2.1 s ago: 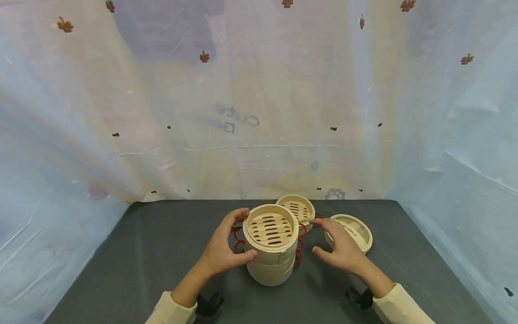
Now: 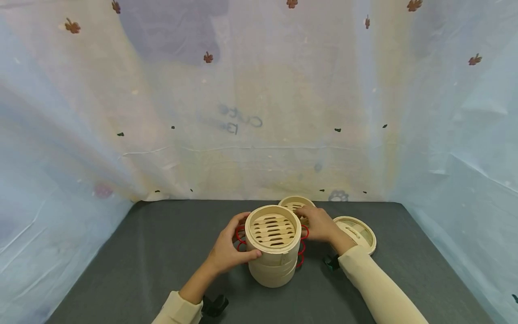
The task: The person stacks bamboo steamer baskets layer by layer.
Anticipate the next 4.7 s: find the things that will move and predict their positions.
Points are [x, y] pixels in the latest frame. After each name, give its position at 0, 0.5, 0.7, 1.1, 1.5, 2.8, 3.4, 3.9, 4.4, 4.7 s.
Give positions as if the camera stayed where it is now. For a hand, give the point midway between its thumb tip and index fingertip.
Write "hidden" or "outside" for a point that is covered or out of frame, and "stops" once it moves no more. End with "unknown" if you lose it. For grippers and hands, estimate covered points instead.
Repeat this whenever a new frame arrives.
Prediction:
bamboo steamer basket with red handles: [298, 212] [297, 212] [298, 212] [298, 212] [298, 212] [298, 212] [301, 207] [302, 205] [304, 202] [306, 200]
right hand: [291, 225] [290, 227] [291, 227] [291, 224] [290, 224] [288, 223] [295, 220] [299, 216] [301, 213] [302, 210]

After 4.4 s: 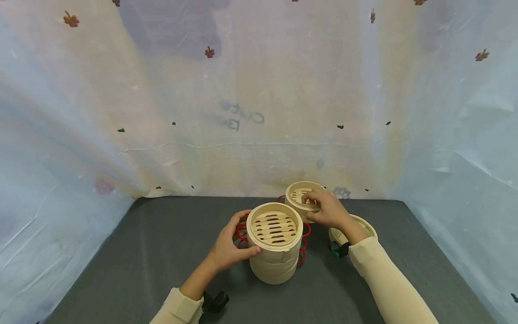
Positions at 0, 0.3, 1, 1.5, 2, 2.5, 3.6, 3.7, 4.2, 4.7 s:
bamboo steamer basket with red handles: [306, 200] [308, 198] [309, 189] [309, 186] [305, 184] [296, 189] [279, 208] [277, 209] [275, 211] [274, 213]
right hand: [303, 210] [304, 208] [307, 200] [307, 197] [304, 197] [299, 204] [283, 226] [282, 227] [278, 231] [276, 233]

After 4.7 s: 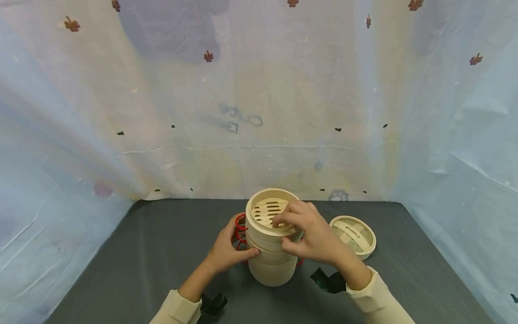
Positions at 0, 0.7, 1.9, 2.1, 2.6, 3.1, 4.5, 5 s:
right hand: [275, 235] [274, 232] [313, 212] [318, 213] [327, 217] [333, 225] [342, 247] [343, 252]

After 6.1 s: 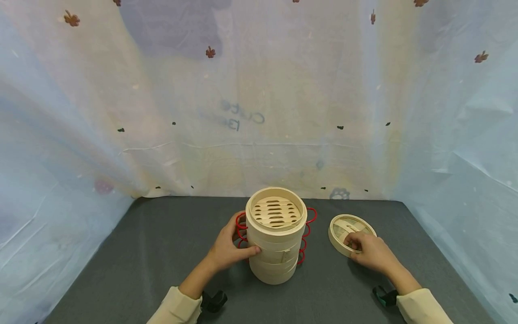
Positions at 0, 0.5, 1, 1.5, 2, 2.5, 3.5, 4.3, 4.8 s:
round bamboo steamer lid: [353, 236] [353, 234] [354, 234] [352, 226] [347, 218] [344, 207] [331, 189] [313, 184] [301, 184]
right hand: [347, 252] [349, 248] [350, 245] [348, 237] [344, 230] [343, 219] [333, 202] [319, 199] [307, 201]

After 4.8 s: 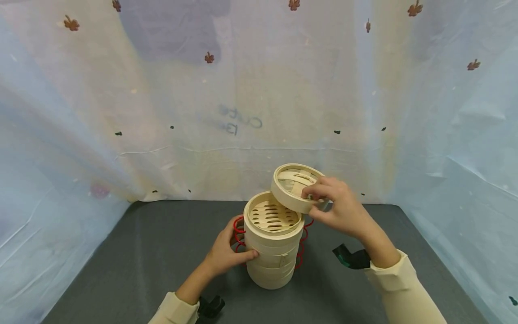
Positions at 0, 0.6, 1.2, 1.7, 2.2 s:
round bamboo steamer lid: [299, 187] [284, 194] [277, 200] [274, 203] [273, 205]
right hand: [305, 204] [291, 214] [285, 221] [283, 224] [282, 227]

